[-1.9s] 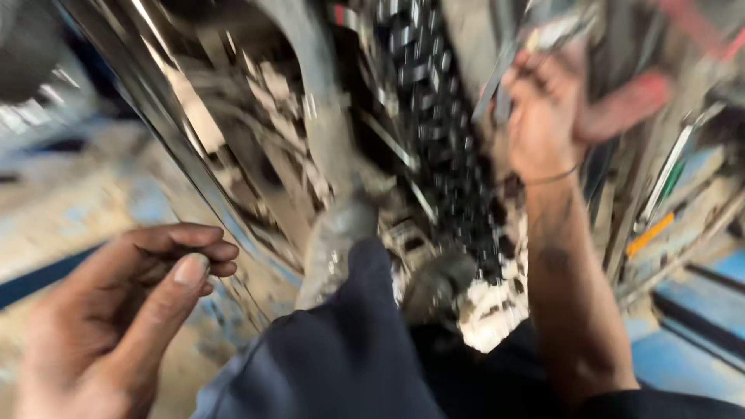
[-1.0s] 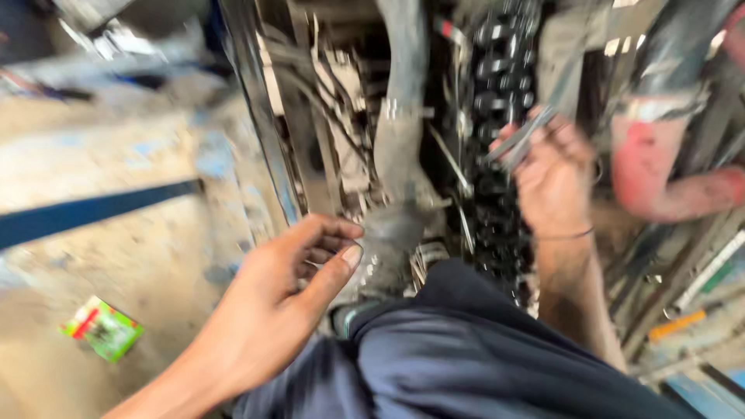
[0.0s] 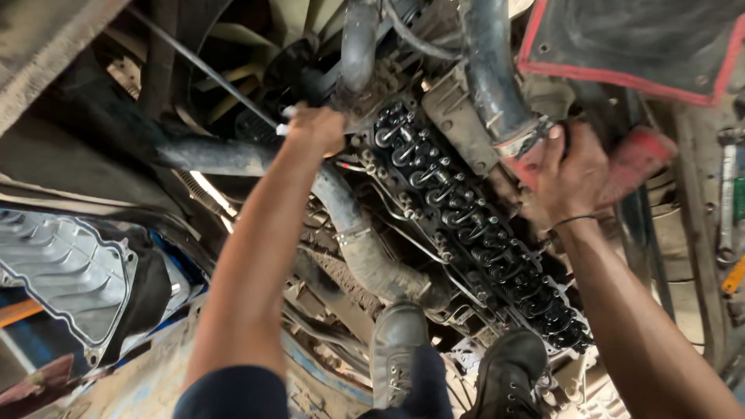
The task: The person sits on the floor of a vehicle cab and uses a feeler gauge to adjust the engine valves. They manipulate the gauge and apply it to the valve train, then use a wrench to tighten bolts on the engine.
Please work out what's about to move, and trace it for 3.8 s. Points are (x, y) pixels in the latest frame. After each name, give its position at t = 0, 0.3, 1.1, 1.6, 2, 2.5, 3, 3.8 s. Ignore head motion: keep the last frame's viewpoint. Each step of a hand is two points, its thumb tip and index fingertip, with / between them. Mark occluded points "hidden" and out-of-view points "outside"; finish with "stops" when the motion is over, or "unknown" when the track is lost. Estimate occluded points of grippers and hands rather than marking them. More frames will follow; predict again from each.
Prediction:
steel feeler gauge: (298, 125) (333, 131) (346, 138) (350, 140) (364, 147) stops
left hand: (331, 137)/(336, 134) (344, 144)/(353, 133) (348, 152)/(356, 151) (354, 151)/(366, 145) (367, 147)/(367, 142) (359, 139)/(364, 139) (358, 144)/(366, 139) (364, 144)/(367, 140)
right hand: (555, 131)/(560, 128) (551, 125)/(557, 132) (551, 130)/(554, 143) (550, 128)/(554, 132) (440, 162)/(442, 154) (386, 143)/(379, 134) (382, 135)/(372, 133) (383, 136)/(376, 135)

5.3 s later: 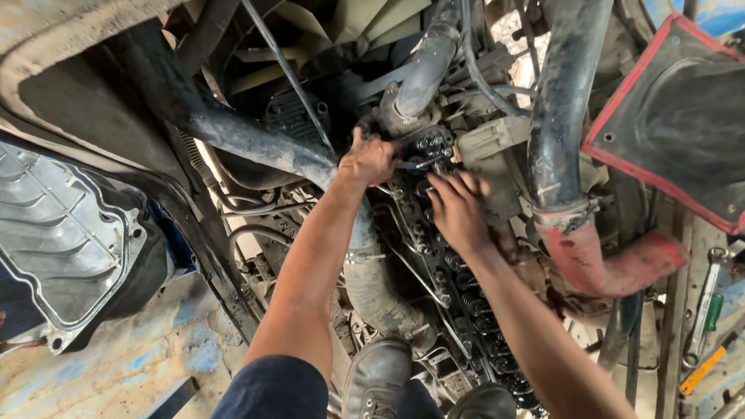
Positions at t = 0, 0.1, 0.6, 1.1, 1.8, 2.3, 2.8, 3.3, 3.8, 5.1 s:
steel feeler gauge: (398, 164) (397, 163) (402, 159) (407, 163) (404, 164) (422, 137) (529, 285) (606, 322) (604, 348) (540, 326)
left hand: (398, 162)/(396, 156) (401, 166)/(396, 155) (405, 167)/(403, 159) (403, 167)/(403, 158) (398, 169)/(396, 160) (411, 144)/(415, 135) (536, 275)/(533, 276) (598, 414)/(594, 355) outside/(603, 396) (534, 303)/(544, 313)
right hand: (429, 195)/(429, 179) (446, 224)/(448, 211) (488, 315)/(494, 301) (481, 316)/(489, 303) (471, 319)/(478, 306) (476, 322)/(481, 311) (563, 352)/(552, 317) (604, 405)/(605, 365) outside/(611, 381) outside/(581, 387)

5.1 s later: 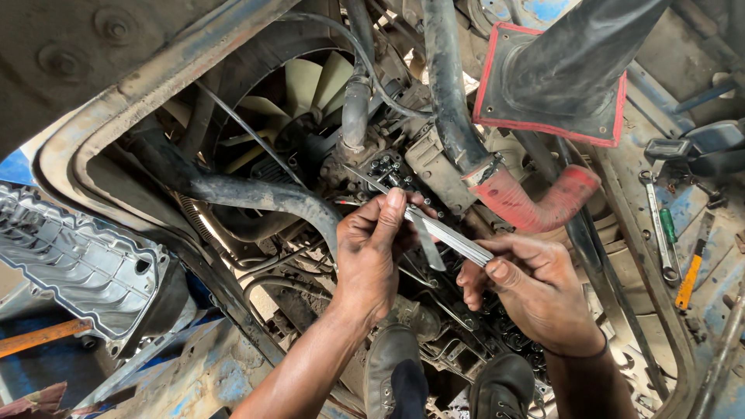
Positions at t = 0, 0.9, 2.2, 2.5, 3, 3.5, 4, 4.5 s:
steel feeler gauge: (414, 214) (415, 209) (490, 182) (517, 177) (492, 185) (476, 184) (459, 192) (474, 189)
left hand: (394, 198)/(418, 205) (397, 194)/(421, 186) (440, 241)/(429, 187) (466, 260)/(450, 237) (456, 248)/(447, 233) (447, 248)/(447, 240) (453, 258)/(430, 242) (437, 250)/(430, 235)
right hand: (493, 263)/(471, 247) (499, 268)/(499, 241) (514, 238)/(501, 219) (503, 238)/(501, 220) (490, 248)/(491, 230) (492, 245)/(490, 229) (472, 248)/(475, 234) (484, 243)/(481, 229)

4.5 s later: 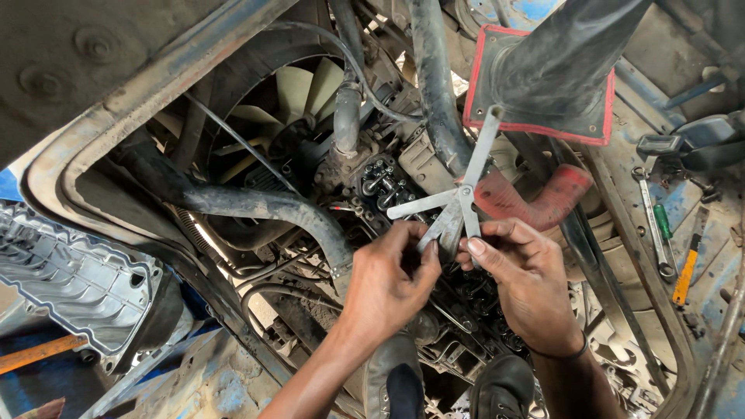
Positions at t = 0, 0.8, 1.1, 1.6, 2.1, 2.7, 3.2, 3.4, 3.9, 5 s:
steel feeler gauge: (466, 192) (455, 215) (447, 226) (461, 217) (461, 225) (438, 244) (445, 229) (437, 235) (436, 236) (441, 225)
left hand: (431, 253)/(424, 238) (408, 232)/(403, 213) (409, 232)/(402, 198) (432, 246)/(426, 212) (429, 239)/(428, 204) (408, 239)/(404, 222) (385, 244)/(391, 216) (407, 246)/(399, 206) (406, 245)/(418, 218) (399, 238)/(380, 210)
right hand: (477, 245)/(474, 232) (466, 262)/(460, 250) (460, 270)/(454, 256) (444, 253)/(455, 235) (448, 252)/(440, 240) (445, 263)/(438, 242) (450, 247)/(455, 221) (447, 251)/(452, 231) (451, 255)/(452, 235) (443, 248)/(440, 231)

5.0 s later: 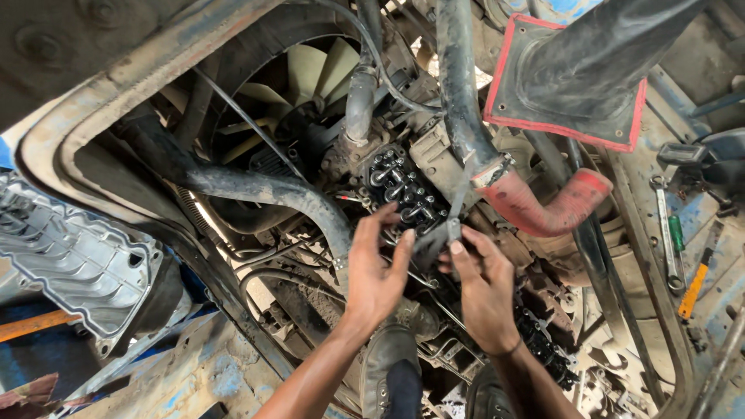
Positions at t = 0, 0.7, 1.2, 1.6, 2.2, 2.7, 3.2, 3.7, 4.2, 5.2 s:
steel feeler gauge: (453, 225) (438, 248) (444, 249) (444, 210) (417, 215) (402, 211) (337, 140) (341, 147) stops
left hand: (410, 235)/(391, 205) (420, 261)/(427, 253) (426, 261)/(431, 253) (401, 231)/(411, 213) (394, 221)/(401, 212) (406, 218)/(403, 221) (352, 146)/(335, 151) (352, 146)/(334, 148) (355, 150)/(338, 152) (354, 155)/(345, 154)
right hand: (454, 248)/(451, 231) (482, 233)/(474, 220) (487, 231)/(486, 213) (496, 214)/(499, 208) (460, 220)/(463, 221) (440, 220)/(444, 219) (513, 153)/(521, 145) (499, 146)/(500, 139) stops

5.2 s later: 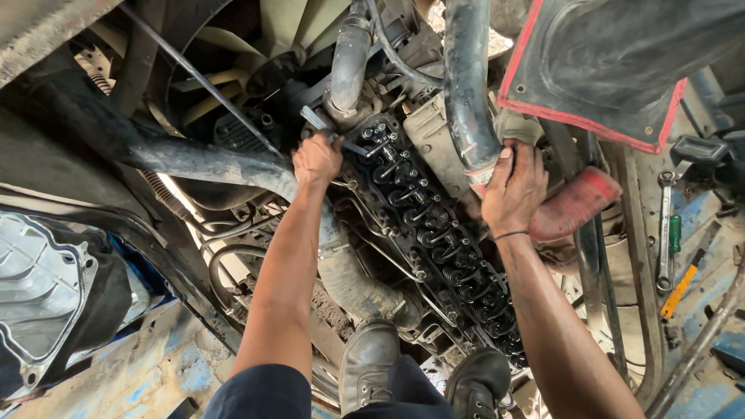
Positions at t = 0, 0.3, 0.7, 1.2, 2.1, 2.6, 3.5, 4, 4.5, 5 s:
steel feeler gauge: (331, 135) (334, 138) (334, 138) (334, 138) (339, 135) (345, 146) (346, 140) stops
left hand: (343, 140)/(333, 138) (345, 141)/(332, 138) (346, 142)/(330, 142) (344, 143)/(332, 141) (346, 145)/(336, 138) (348, 152)/(334, 150) stops
right hand: (505, 152)/(508, 143) (504, 151)/(509, 143) (506, 152)/(508, 144) (506, 151)/(506, 143) (506, 149)/(509, 141) (379, 172)/(375, 164) (376, 150)/(373, 150) (376, 152)/(370, 151) (383, 153)/(376, 153) (385, 145)/(384, 136)

